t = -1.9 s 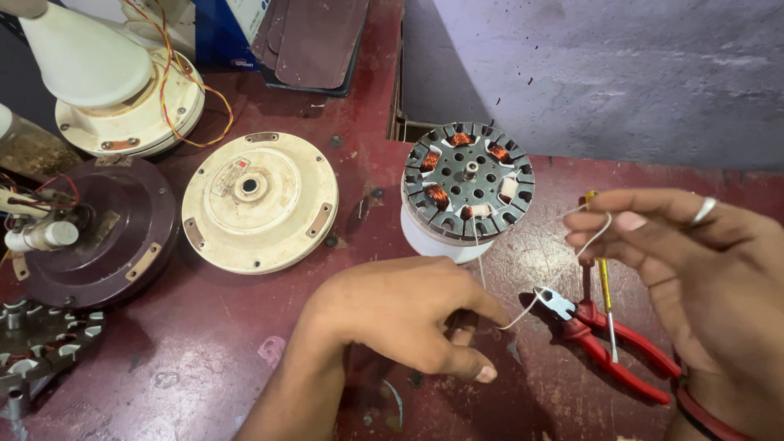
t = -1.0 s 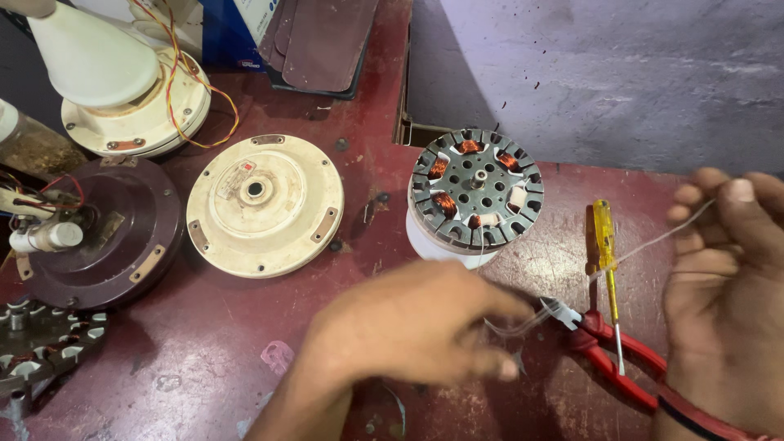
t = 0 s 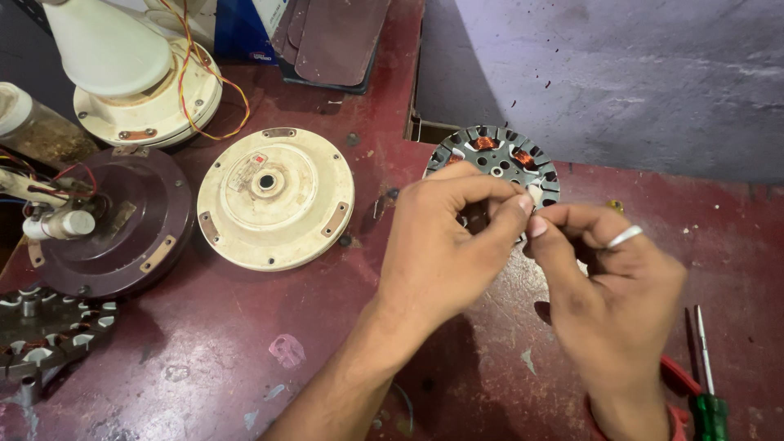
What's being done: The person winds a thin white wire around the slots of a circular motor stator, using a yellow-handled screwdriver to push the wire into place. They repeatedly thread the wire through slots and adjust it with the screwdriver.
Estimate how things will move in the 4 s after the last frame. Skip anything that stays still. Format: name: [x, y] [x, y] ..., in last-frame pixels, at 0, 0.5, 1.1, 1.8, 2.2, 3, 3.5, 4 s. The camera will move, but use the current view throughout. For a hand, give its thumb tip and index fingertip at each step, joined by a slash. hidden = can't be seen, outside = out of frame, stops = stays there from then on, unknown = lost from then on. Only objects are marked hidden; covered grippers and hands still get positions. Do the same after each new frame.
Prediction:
thin white wire: [529, 218] [512, 229] [500, 244] [500, 246] [503, 245] [498, 234] [501, 246] [503, 234]
circular motor stator: [494, 174] [494, 174] [492, 185] stops
left hand: [524, 201]/[524, 193] [500, 206]/[499, 197] [473, 185]/[480, 172] [474, 195]/[481, 182] [479, 197]/[485, 185] [483, 206]/[482, 204] [431, 184]/[438, 180] [444, 203]/[441, 206]
right hand: [542, 222]/[541, 208] [524, 230]/[523, 226] [541, 235]/[536, 231] [533, 242]/[527, 237] [532, 237]/[527, 235] [512, 239]/[514, 233] [504, 272]/[501, 271] [488, 268]/[487, 214]

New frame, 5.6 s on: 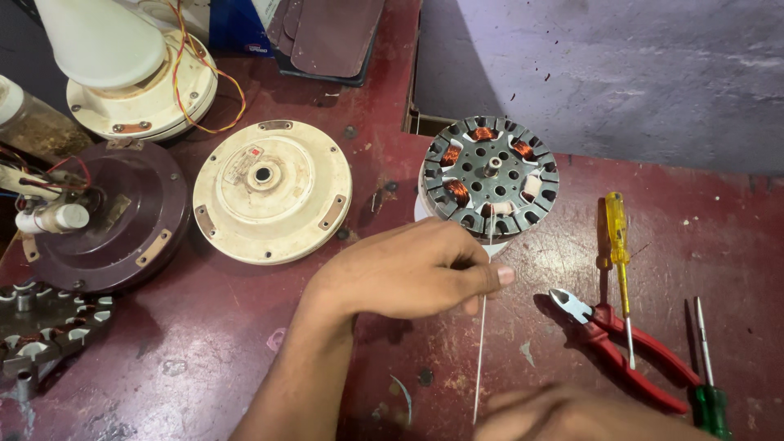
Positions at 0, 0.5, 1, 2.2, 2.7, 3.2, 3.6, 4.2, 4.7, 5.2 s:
thin white wire: [481, 331] [469, 334] [456, 342] [496, 251] [498, 255] [498, 258] [490, 261] [487, 265] stops
left hand: [511, 275]/[470, 307] [509, 270]/[471, 297] [494, 273]/[480, 278] [485, 221]/[478, 201] [487, 217]/[473, 201] [488, 219]/[473, 205] [492, 215]/[470, 204] [489, 215]/[455, 202] stops

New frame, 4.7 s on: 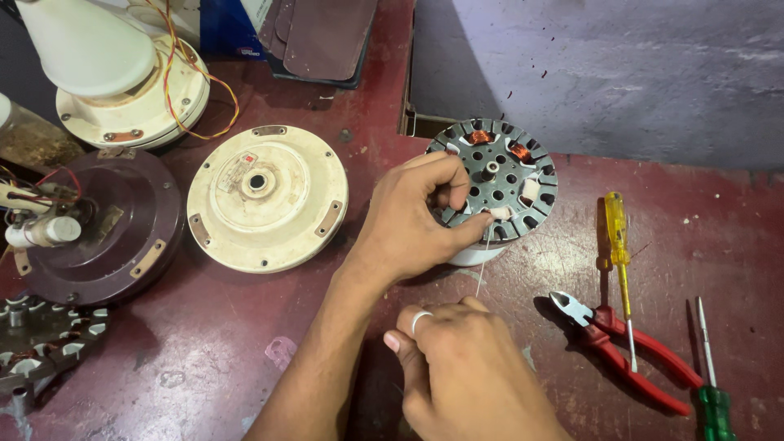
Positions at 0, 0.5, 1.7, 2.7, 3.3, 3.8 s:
thin white wire: [483, 269] [480, 270] [451, 330] [430, 325] [430, 326] [415, 324]
yellow-handled screwdriver: [619, 255] [619, 255] [619, 255] [634, 177] [636, 189] [638, 189]
circular motor stator: [490, 179] [492, 177] [487, 180] [471, 180] stops
left hand: [485, 221]/[447, 205] [489, 220]/[445, 206] [487, 207]/[452, 202] [479, 225]/[475, 197] [474, 223]/[473, 204] [466, 230]/[472, 201]
right hand: [396, 343]/[414, 351] [405, 353]/[406, 344] [626, 272]/[658, 275] [549, 195]/[573, 177] stops

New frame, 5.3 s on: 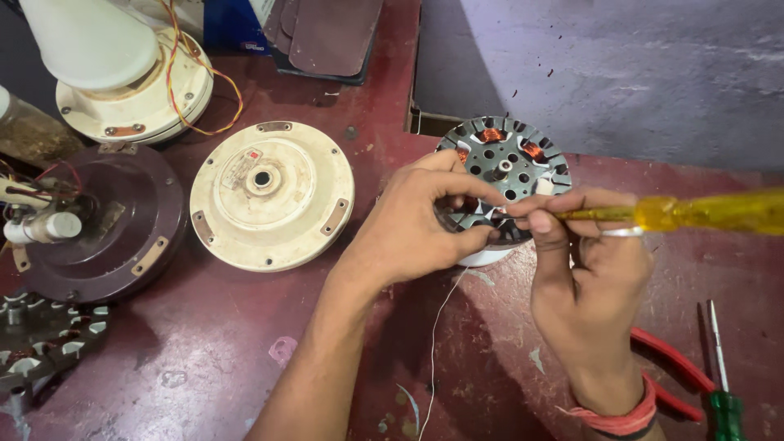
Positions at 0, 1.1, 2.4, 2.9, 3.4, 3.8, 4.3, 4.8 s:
yellow-handled screwdriver: [659, 214] [662, 226] [646, 210] [669, 181] [629, 204] [615, 198] [685, 177] [641, 184]
circular motor stator: [502, 178] [500, 177] [500, 176] [498, 176] [500, 174] [499, 175] [491, 176] [477, 177]
left hand: [486, 237]/[497, 201] [498, 256]/[507, 153] [491, 250]/[504, 159] [488, 249]/[499, 159] [489, 254]/[499, 160] [491, 253]/[501, 159] [483, 226]/[493, 159] [468, 221]/[480, 159]
right hand: [538, 213]/[558, 201] [538, 214]/[558, 203] [529, 209]/[546, 206] [554, 192]/[569, 182] [518, 209]/[534, 200] [522, 204]/[534, 203] [572, 183]/[584, 183] [531, 195]/[548, 187]

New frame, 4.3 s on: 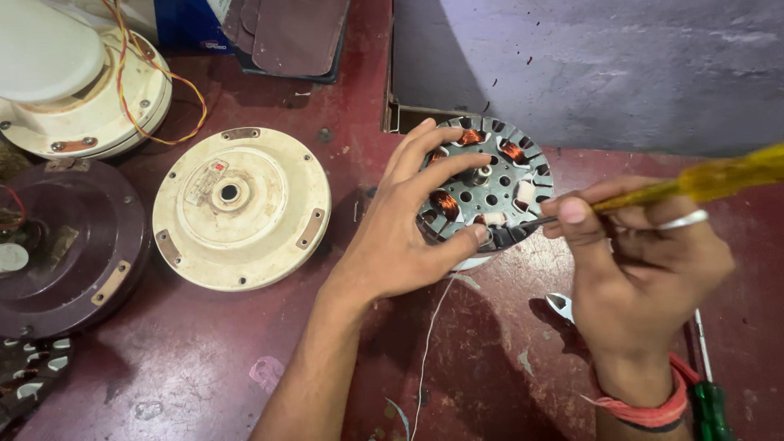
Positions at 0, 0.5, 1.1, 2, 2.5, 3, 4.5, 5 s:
thin white wire: [428, 341] [428, 341] [428, 341] [428, 341] [428, 341] [428, 341] [428, 341] [346, 364]
yellow-handled screwdriver: [701, 183] [639, 192] [586, 188] [568, 199] [556, 186] [514, 214] [562, 200] [521, 218]
circular motor stator: [483, 183] [463, 184] [443, 185] [430, 187] [429, 193] [416, 195] [415, 205] [411, 211]
left hand: [477, 237]/[484, 164] [459, 232]/[470, 164] [447, 233]/[458, 168] [440, 233]/[449, 170] [426, 232]/[443, 171] [410, 236]/[436, 171] [407, 233]/[416, 162] [426, 296]/[382, 286]
right hand: [574, 191]/[587, 189] [528, 204]/[546, 195] [506, 201]/[519, 198] [495, 211]/[506, 202] [491, 198]/[498, 196] [460, 213]/[470, 202] [534, 245]/[553, 244] [512, 261]/[528, 264]

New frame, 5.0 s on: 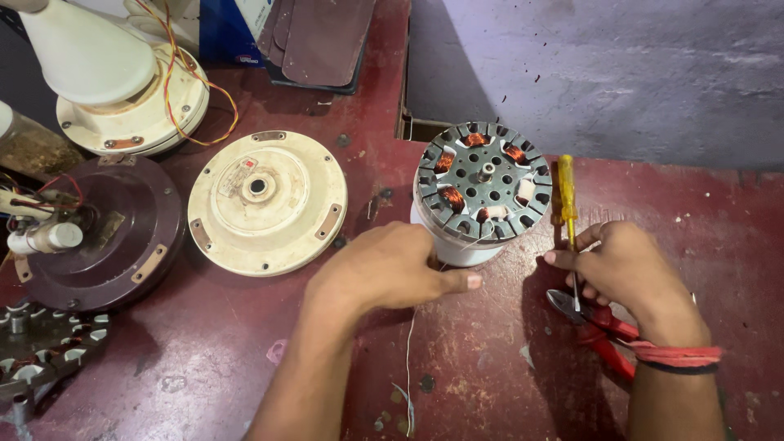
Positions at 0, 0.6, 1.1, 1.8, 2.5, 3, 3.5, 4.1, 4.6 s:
thin white wire: [409, 338] [504, 308] [514, 303] [535, 255] [593, 289] [570, 322] [509, 236] [490, 233] [481, 248]
left hand: [475, 285]/[427, 277] [504, 388]/[484, 395] [378, 198]/[404, 241] [528, 312]/[538, 254] [502, 366]/[516, 307] [487, 383]/[517, 332] [496, 239]/[501, 215] [479, 220]/[477, 226] [451, 221]/[460, 211]
right hand: [552, 261]/[568, 265] [523, 296]/[499, 241] [547, 377]/[537, 375] [567, 278]/[553, 267] outside/[781, 259] [714, 218]/[692, 218] [517, 245]/[516, 237] [499, 239]/[503, 228] [498, 242]/[504, 234]

